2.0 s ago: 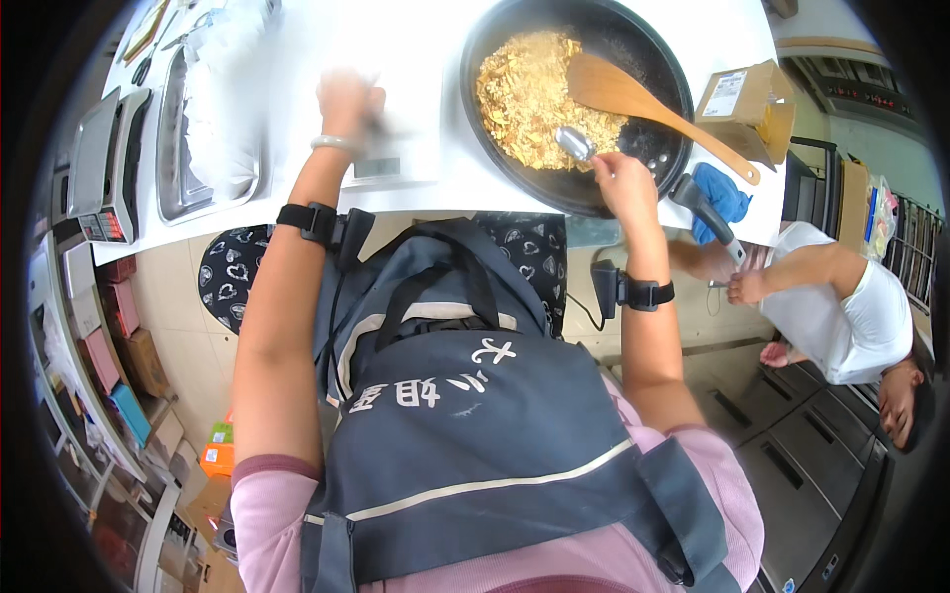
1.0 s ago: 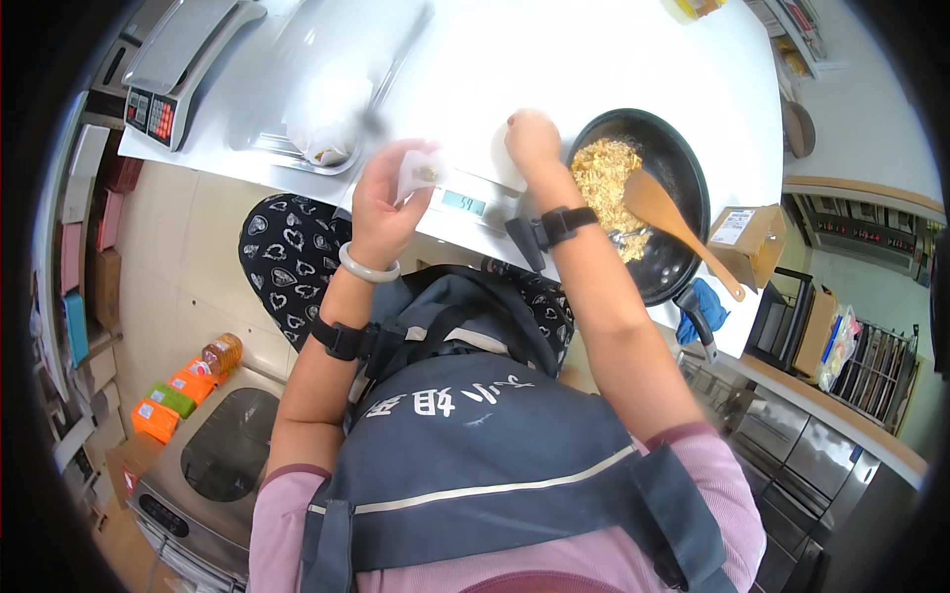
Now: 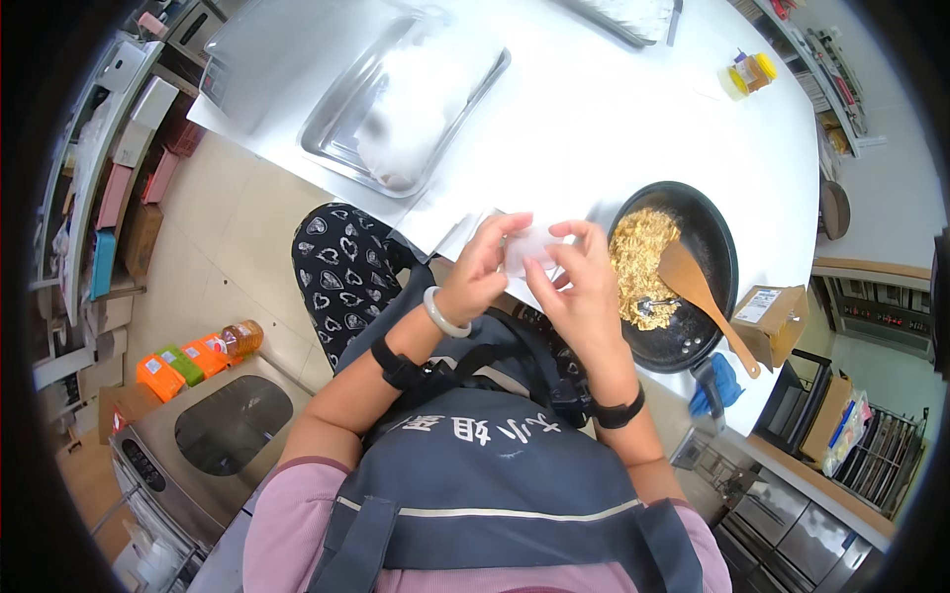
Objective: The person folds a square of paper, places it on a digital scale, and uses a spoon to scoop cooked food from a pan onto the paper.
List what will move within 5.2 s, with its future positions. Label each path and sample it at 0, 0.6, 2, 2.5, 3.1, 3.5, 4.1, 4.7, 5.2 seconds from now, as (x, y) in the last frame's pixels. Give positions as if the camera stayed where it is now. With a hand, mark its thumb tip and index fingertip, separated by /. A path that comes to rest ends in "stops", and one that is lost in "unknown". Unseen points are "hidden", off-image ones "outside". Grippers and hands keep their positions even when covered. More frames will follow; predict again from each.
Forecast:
empty white paper pouch: hidden hidden hidden hidden (499, 237) (486, 253) (476, 285) (481, 263) (480, 273)
left hand: (522, 268)/(526, 211) (505, 240)/(511, 238) (378, 101)/(381, 103) (458, 265)/(460, 208) (463, 244)/(469, 233) (468, 256)/(462, 265) (474, 278)/(475, 279) (492, 279)/(480, 273) (462, 246)/(464, 250)
right hand: (527, 261)/(543, 248) (542, 253)/(546, 244) (488, 225)/(483, 219) (471, 187)/(481, 177) (510, 247)/(519, 253) (503, 259)/(510, 262) (483, 274)/(493, 271) (489, 260)/(486, 244) (505, 258)/(491, 239)

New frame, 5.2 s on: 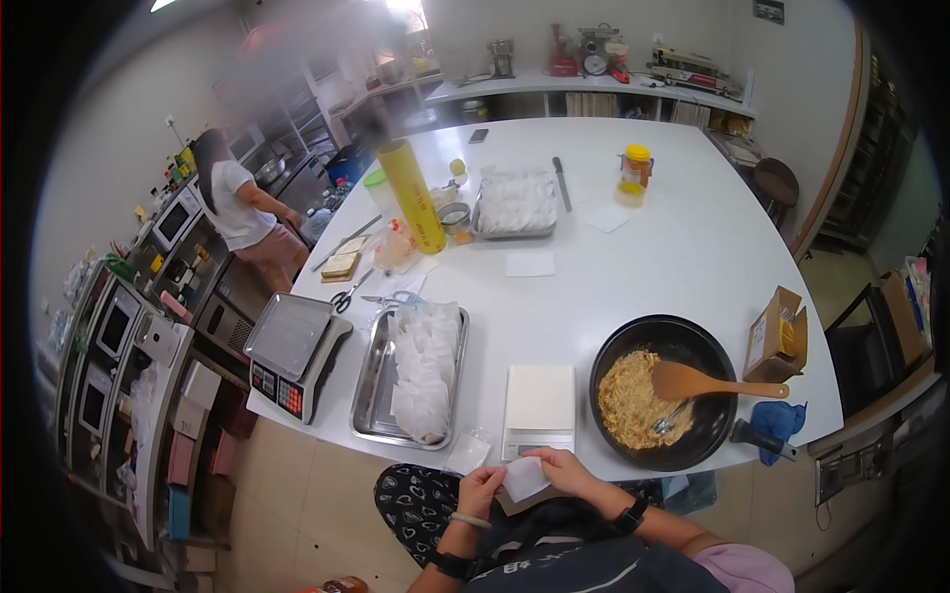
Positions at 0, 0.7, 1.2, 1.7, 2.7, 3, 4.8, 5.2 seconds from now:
empty white paper pouch: (524, 477) (522, 479) (532, 479) (542, 486) (522, 488) (526, 488) (516, 493) (510, 486)
left hand: (501, 465)/(506, 467) (495, 462)/(498, 458) (497, 464)/(492, 452) (534, 483)/(534, 470) (503, 467)/(498, 472) (520, 480)/(516, 463) (507, 483)/(505, 480) (504, 475)/(501, 472)
right hand: (536, 460)/(521, 451) (537, 471)/(528, 471) (544, 475)/(532, 474) (536, 477)/(528, 477) (524, 485)/(524, 490) (528, 485)/(526, 487) unknown

